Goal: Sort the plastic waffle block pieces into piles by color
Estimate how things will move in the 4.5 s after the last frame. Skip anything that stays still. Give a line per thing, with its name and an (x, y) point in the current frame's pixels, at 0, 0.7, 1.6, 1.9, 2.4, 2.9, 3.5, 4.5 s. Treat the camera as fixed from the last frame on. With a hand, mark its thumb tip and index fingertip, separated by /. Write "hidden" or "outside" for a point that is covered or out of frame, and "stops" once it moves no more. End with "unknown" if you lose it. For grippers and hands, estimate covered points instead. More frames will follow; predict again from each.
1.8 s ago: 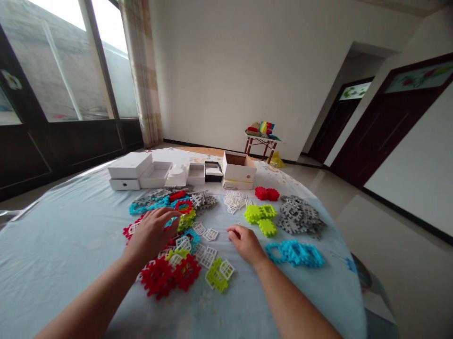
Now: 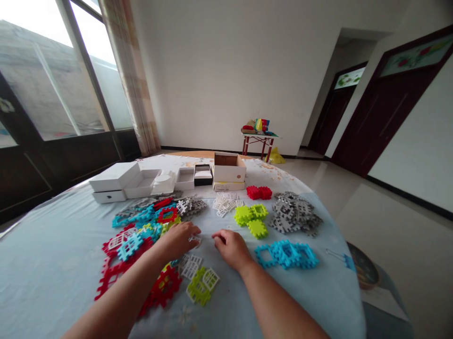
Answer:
white window piece: (195, 240) (207, 228) hidden hidden hidden hidden hidden hidden
white window piece: (210, 279) (210, 279) (212, 278) (208, 271) (215, 212) hidden hidden hidden
lime green waffle block: (200, 287) (200, 287) (200, 287) (200, 287) (200, 287) (200, 287) (205, 286) (202, 265)
left hand: (198, 242)/(202, 235) (211, 221)/(205, 228) (212, 284)/(220, 269) (210, 282)/(213, 273) (218, 217)/(216, 215) (203, 251)/(205, 248) (199, 305)/(208, 282) (189, 244)/(193, 241)
right hand: (216, 238)/(211, 237) (217, 239)/(211, 238) (217, 239)/(212, 237) (217, 239)/(212, 237) (218, 239)/(213, 239) (217, 239)/(212, 238) (217, 239)/(213, 238) (218, 230)/(217, 222)

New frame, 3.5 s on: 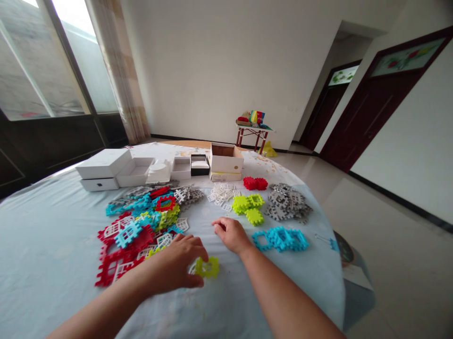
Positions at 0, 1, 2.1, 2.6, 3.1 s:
lime green waffle block: (207, 268) (204, 250) (253, 211) (248, 216) (248, 216)
left hand: (202, 285)/(210, 265) (191, 230)/(193, 228) (178, 224)/(180, 227) (166, 216)/(169, 216) (132, 204)/(136, 203)
right hand: (217, 226)/(212, 225) (217, 218)/(215, 211) (252, 212)/(258, 205) (210, 238)/(208, 228) (162, 295)/(165, 254)

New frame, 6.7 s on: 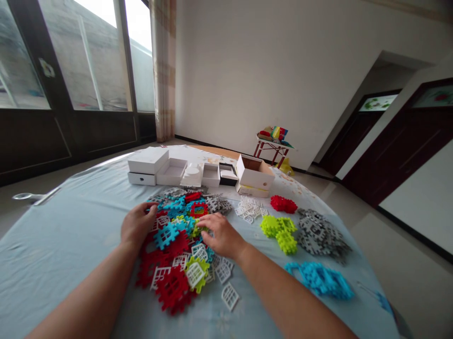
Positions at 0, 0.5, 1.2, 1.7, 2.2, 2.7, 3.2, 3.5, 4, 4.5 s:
blue lattice waffle block: (167, 235) (180, 245) (200, 244) (305, 270) hidden hidden hidden hidden hidden hidden
blue frame waffle block: hidden hidden (234, 271) (234, 271) (234, 271) (232, 271) (234, 267) (246, 263) (309, 274) hidden
right hand: (202, 234)/(195, 227) (194, 257)/(183, 241) (210, 254)/(208, 244) (303, 273)/(299, 257) (259, 262)/(255, 248) (232, 276)/(233, 251) (233, 289)/(231, 259) (254, 265)/(250, 258) (301, 277)/(297, 261) (233, 261)/(228, 245)

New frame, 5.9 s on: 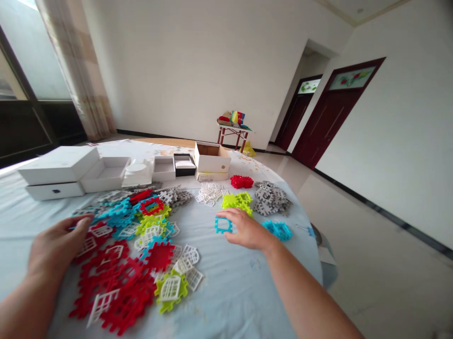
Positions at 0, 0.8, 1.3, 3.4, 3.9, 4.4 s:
solid red waffle block: (160, 256) (160, 256) (160, 253) (245, 180) hidden hidden
right hand: (227, 235)/(215, 217) (195, 258)/(184, 241) (160, 267)/(158, 253) (248, 172)/(251, 172) (243, 231)/(239, 214) (261, 242)/(243, 228)

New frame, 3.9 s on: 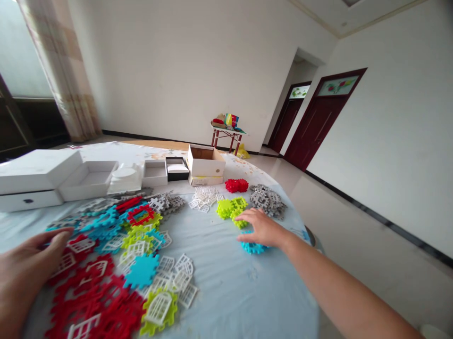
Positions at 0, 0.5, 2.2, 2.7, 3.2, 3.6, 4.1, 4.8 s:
solid blue waffle block: (142, 270) (142, 270) (212, 230) (280, 222) hidden hidden hidden hidden
right hand: (239, 239)/(235, 221) (258, 250)/(240, 236) (207, 243)/(210, 218) (277, 224)/(282, 218) (253, 218)/(252, 213) (183, 294)/(171, 274) (179, 276)/(178, 273) (181, 262)/(183, 258)

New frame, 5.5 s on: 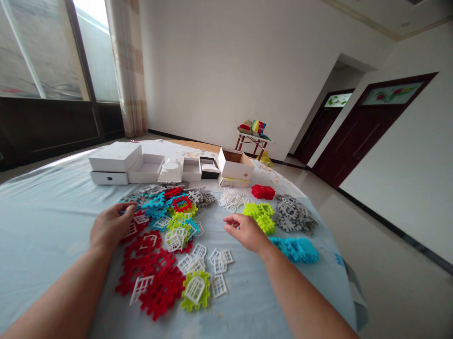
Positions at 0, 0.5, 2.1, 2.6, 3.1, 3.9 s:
gray waffle block: (205, 198) (205, 198) (217, 197) (291, 196) hidden hidden
right hand: (227, 227)/(223, 222) (230, 263)/(227, 254) (221, 195)/(219, 193) (295, 193)/(292, 192) (278, 191)/(274, 188) (206, 212)/(203, 205)

